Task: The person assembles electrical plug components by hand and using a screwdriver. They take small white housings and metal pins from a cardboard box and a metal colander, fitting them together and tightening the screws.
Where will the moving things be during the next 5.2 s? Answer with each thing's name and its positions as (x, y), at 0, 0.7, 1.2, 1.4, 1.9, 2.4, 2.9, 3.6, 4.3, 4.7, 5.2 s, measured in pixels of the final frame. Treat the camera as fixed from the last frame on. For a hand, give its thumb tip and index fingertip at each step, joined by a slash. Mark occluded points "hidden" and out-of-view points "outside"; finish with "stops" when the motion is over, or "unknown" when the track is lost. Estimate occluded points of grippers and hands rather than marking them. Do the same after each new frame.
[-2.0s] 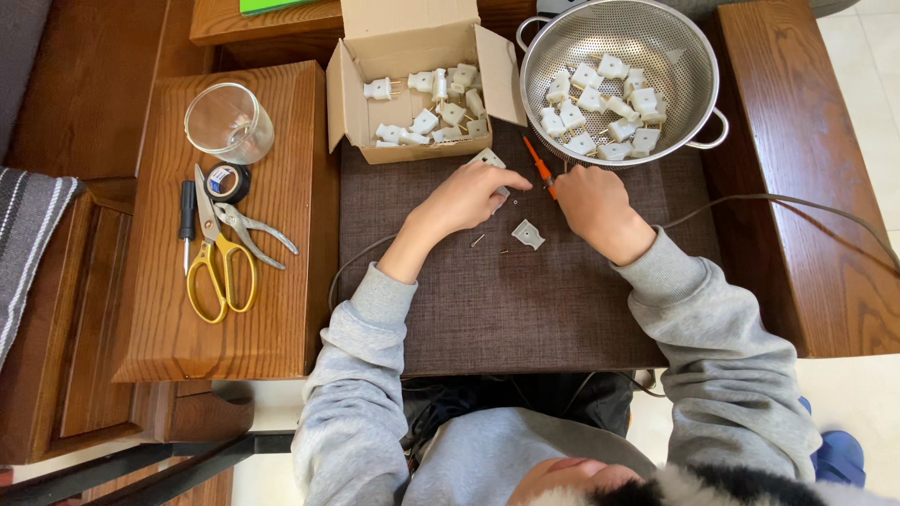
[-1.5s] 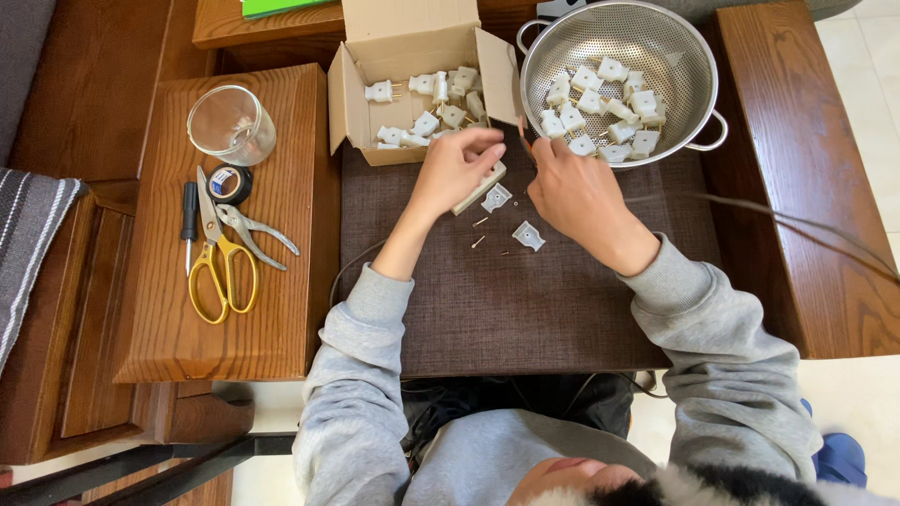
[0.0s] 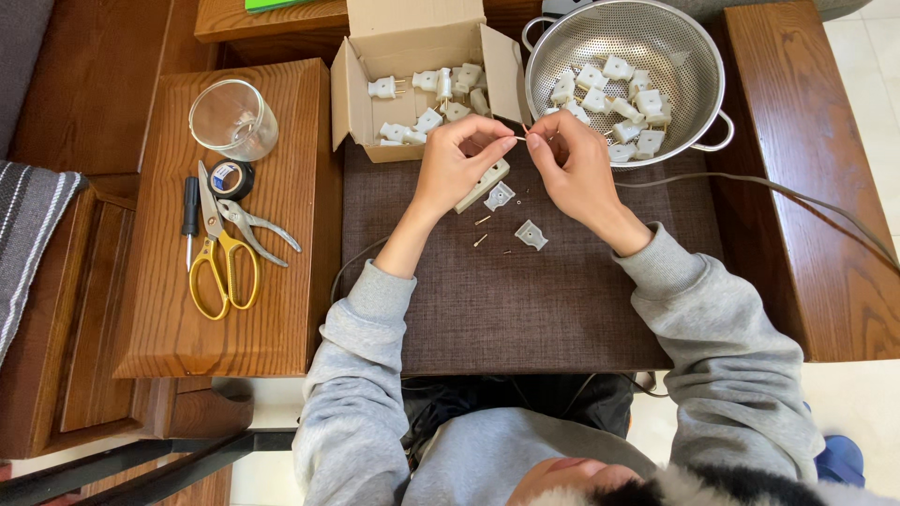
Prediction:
brass plug pin: (482, 219) (482, 219) (482, 219) (482, 219) (482, 219) (482, 219) (482, 219) (487, 223) (486, 115) (502, 131) (503, 132)
left hand: (513, 141)/(511, 131) (517, 144)/(518, 120) (512, 145)/(514, 143) (511, 147)/(515, 146) (507, 145)/(513, 147) (505, 145)/(508, 146) (498, 144)/(499, 142) (476, 222)/(475, 212) (491, 121)/(497, 112) (507, 133)/(508, 120) (510, 138)/(505, 135)
right hand: (536, 138)/(533, 136) (531, 141)/(527, 140) (532, 147)/(523, 151) (533, 149)/(527, 155) (529, 152)/(525, 153) (528, 152)/(524, 151) (534, 138)/(532, 136) (543, 213)/(553, 216) (531, 139)/(529, 143) (522, 153)/(520, 154) (529, 147)/(527, 148)

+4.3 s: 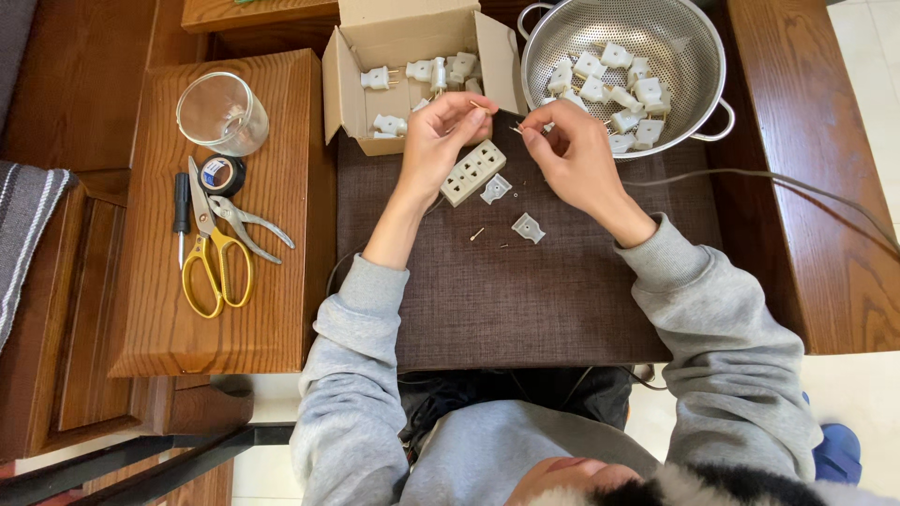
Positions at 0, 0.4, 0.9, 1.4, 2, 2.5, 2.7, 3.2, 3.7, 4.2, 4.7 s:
gray-brown electrical cord: (717, 170) (718, 170) (715, 167) (714, 167) (713, 168) (711, 171) (710, 174) (709, 178) (703, 177) (695, 173) (698, 167)
brass plug pin: (480, 107) (497, 123) (497, 124) (498, 127) (501, 129) (503, 129) (501, 126) (495, 126) (486, 118) (451, 96) (471, 108)
left hand: (486, 112)/(491, 103) (502, 125)/(503, 111) (505, 130)/(501, 126) (507, 129)/(504, 119) (509, 130)/(507, 123) (513, 135)/(510, 122) (513, 132)/(512, 123) (507, 129)/(497, 135) (498, 126)/(499, 126) (465, 103)/(466, 101) (481, 113)/(482, 106)
right hand: (526, 130)/(525, 135) (518, 145)/(515, 146) (525, 139)/(522, 140) (523, 139)/(520, 143) (522, 138)/(519, 142) (530, 130)/(520, 131) (528, 130)/(519, 131) (512, 143)/(538, 141) (525, 134)/(529, 126) (537, 183)/(529, 184) (532, 177)/(530, 181)

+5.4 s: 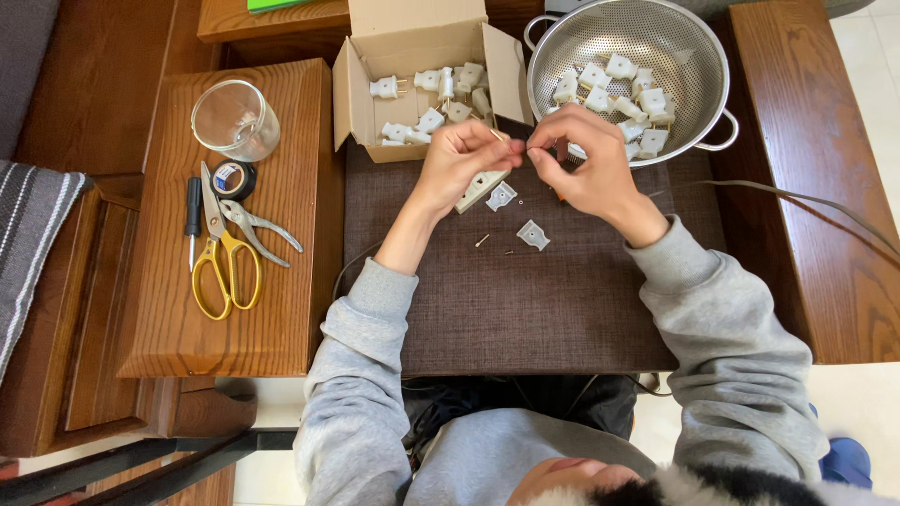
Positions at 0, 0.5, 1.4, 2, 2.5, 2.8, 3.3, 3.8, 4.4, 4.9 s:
brass plug pin: (499, 138) (511, 145) stops

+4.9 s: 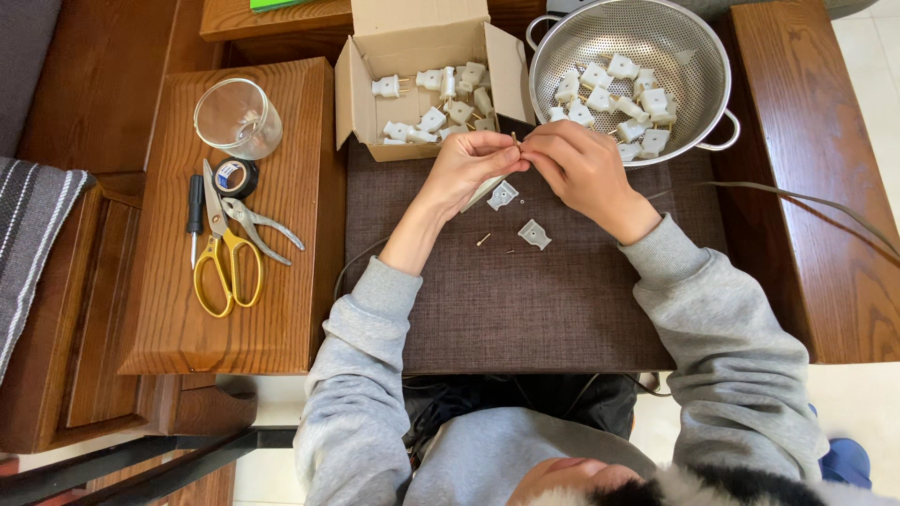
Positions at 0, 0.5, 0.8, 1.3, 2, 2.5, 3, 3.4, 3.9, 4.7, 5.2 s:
orange screwdriver: (560, 194) (560, 194) (560, 194) (560, 194) (560, 194) (544, 159) (532, 150) (576, 90) (569, 104) (563, 111) (560, 114)
gray-brown electrical cord: (724, 184) (724, 185) (725, 184) (723, 184) (723, 184) (730, 197) (729, 195) (705, 184) stops
brass plug pin: (516, 141) (517, 143) (516, 141) (516, 141) (508, 133) (521, 185) (510, 164) (469, 108) (472, 110) (478, 112) (479, 113)
left hand: (518, 153)/(518, 142) (521, 156)/(524, 145) (520, 153)/(525, 144) (519, 153)/(522, 143) (512, 145)/(518, 138) (523, 199)/(531, 192) (513, 165)/(520, 163) (478, 118)/(489, 115) (480, 118)/(490, 116) (485, 121)/(495, 115) (488, 122)/(496, 116)
right hand: (525, 145)/(523, 145) (526, 146)/(527, 149) (530, 149)/(527, 152) (527, 149)/(525, 150) (524, 146)/(527, 137) (559, 185)/(565, 188) (549, 172)/(554, 157) (609, 88)/(599, 92) (587, 92)/(599, 97) (575, 100)/(588, 103) (571, 105)/(582, 108)

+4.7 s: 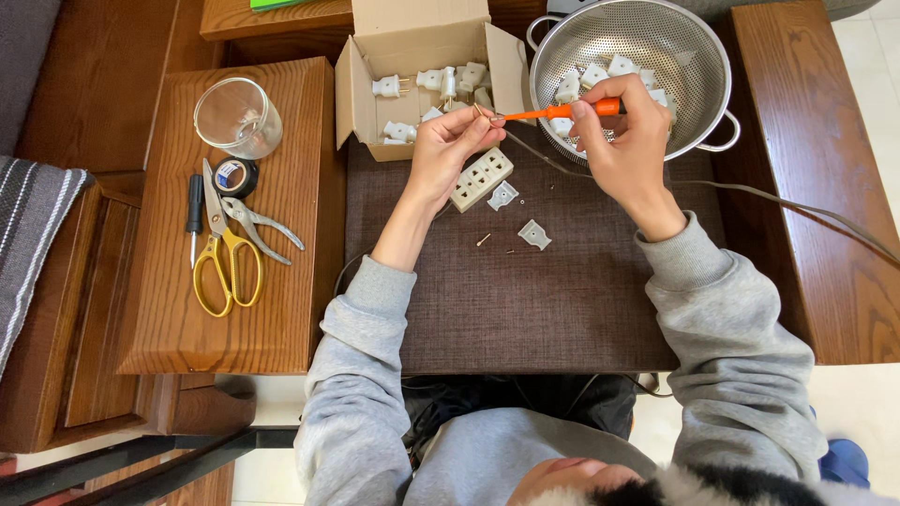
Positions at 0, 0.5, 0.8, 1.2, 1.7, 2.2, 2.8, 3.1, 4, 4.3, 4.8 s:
orange screwdriver: (565, 111) (562, 115) (559, 117) (560, 116) (560, 118) (558, 115) (561, 110) (556, 114) (551, 116) stops
right hand: (577, 100)/(590, 104) (573, 105)/(584, 109) (570, 115)/(577, 114) (563, 113)/(581, 108) (574, 110)/(586, 104) (566, 110)/(578, 108) (579, 98)/(589, 105) (564, 114)/(575, 107) (567, 109)/(575, 111) (559, 116)/(573, 115) (551, 122)/(562, 120)

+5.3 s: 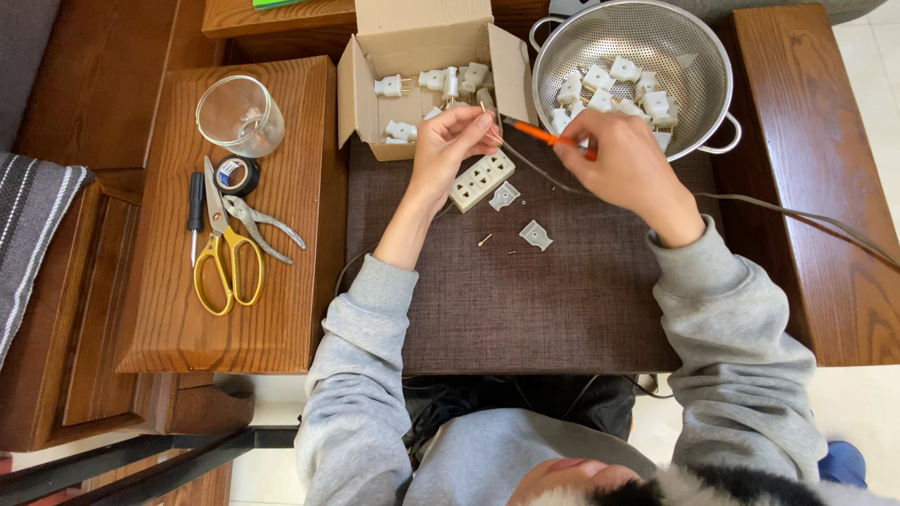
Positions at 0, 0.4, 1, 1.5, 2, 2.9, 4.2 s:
orange screwdriver: (551, 139) (541, 167) stops
gray-brown electrical cord: (709, 195) (719, 204) (724, 203) (722, 190) (723, 184) (719, 182) (719, 211)
brass plug pin: (484, 108) (499, 125) (517, 137) (516, 177) (515, 217) stops
left hand: (488, 117)/(494, 110) (505, 131)/(512, 129) (518, 135)/(520, 126) (526, 143)/(521, 106) (522, 145)/(523, 120) (523, 147)/(523, 139) (518, 135)/(530, 135)
right hand: (562, 150)/(565, 143) (551, 183)/(561, 170) (522, 165)/(527, 149) (540, 144)/(536, 139) (542, 146)/(539, 143) (532, 154)/(525, 147) (515, 154)/(527, 147)

